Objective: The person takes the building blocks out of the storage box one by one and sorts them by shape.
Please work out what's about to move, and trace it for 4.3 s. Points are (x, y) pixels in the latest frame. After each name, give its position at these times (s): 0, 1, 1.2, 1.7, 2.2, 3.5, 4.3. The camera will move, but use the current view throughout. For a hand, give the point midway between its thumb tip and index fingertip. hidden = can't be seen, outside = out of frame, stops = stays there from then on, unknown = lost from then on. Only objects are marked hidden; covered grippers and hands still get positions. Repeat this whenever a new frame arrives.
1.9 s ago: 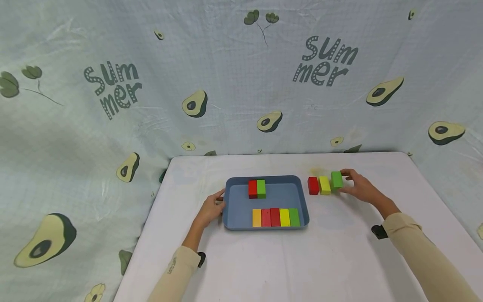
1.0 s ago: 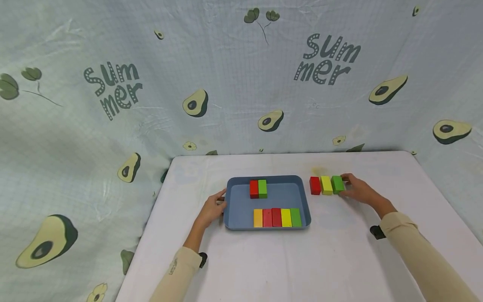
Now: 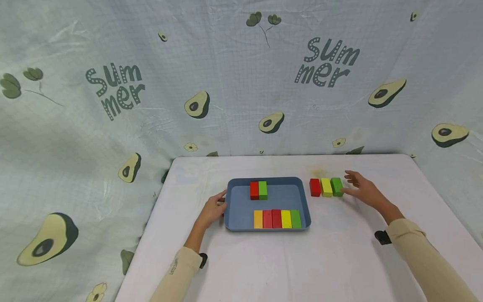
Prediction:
right hand: (339, 181) (312, 177) (306, 177) (297, 179) (288, 182) (273, 187) (268, 180)

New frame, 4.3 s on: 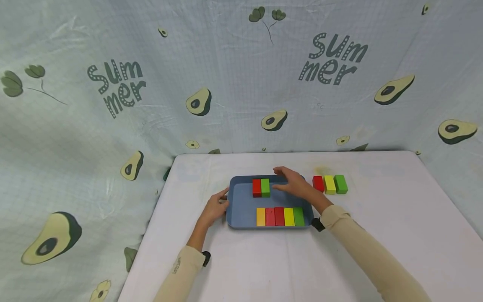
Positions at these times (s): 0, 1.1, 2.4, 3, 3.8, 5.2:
green block: (266, 187) (266, 187) (265, 189) (271, 186) (280, 185) (293, 183)
right hand: (270, 179) (264, 186) (264, 189) (270, 187) (278, 186) (292, 183)

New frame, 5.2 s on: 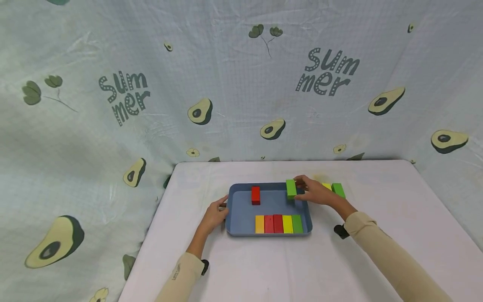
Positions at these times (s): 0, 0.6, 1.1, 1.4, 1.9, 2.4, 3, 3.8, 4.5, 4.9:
green block: (291, 189) (302, 189) (309, 190) (314, 190) (321, 188) (332, 187) (339, 188) (349, 188) stops
right hand: (290, 189) (301, 188) (309, 189) (314, 188) (321, 188) (331, 188) unknown

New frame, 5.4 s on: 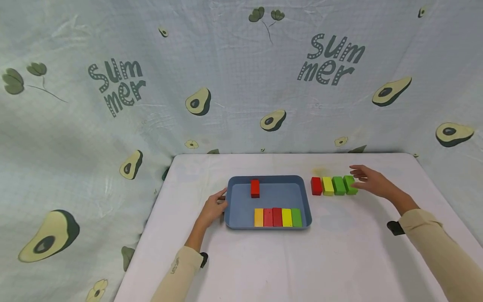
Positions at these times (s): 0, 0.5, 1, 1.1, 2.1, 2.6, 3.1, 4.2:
right hand: (346, 176) (331, 176) (313, 178) (311, 178) (283, 185) (276, 185) (268, 185) (257, 186)

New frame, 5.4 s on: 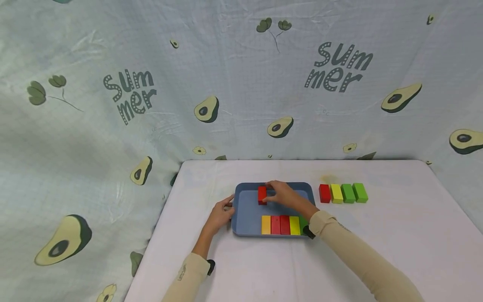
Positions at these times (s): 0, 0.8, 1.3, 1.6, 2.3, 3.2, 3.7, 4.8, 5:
red block: (262, 195) (262, 195) (262, 196) (263, 197) (270, 191) (287, 187) (298, 185) (321, 185) (326, 185)
right hand: (261, 193) (260, 195) (261, 195) (261, 197) (269, 191) (286, 187) (297, 184) (319, 184) (325, 184)

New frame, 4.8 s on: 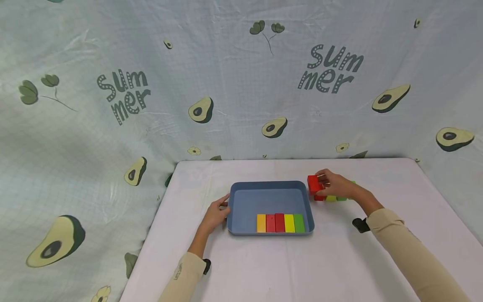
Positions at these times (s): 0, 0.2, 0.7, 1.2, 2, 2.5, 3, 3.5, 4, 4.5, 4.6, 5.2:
red block: (314, 185) (319, 185) (328, 183) (344, 185) (363, 185) (368, 188) (366, 190) (363, 189) stops
right hand: (313, 184) (318, 185) (327, 182) (343, 183) (362, 184) (368, 189) (365, 191) (362, 189) (364, 188) (350, 183) (345, 184) (320, 192)

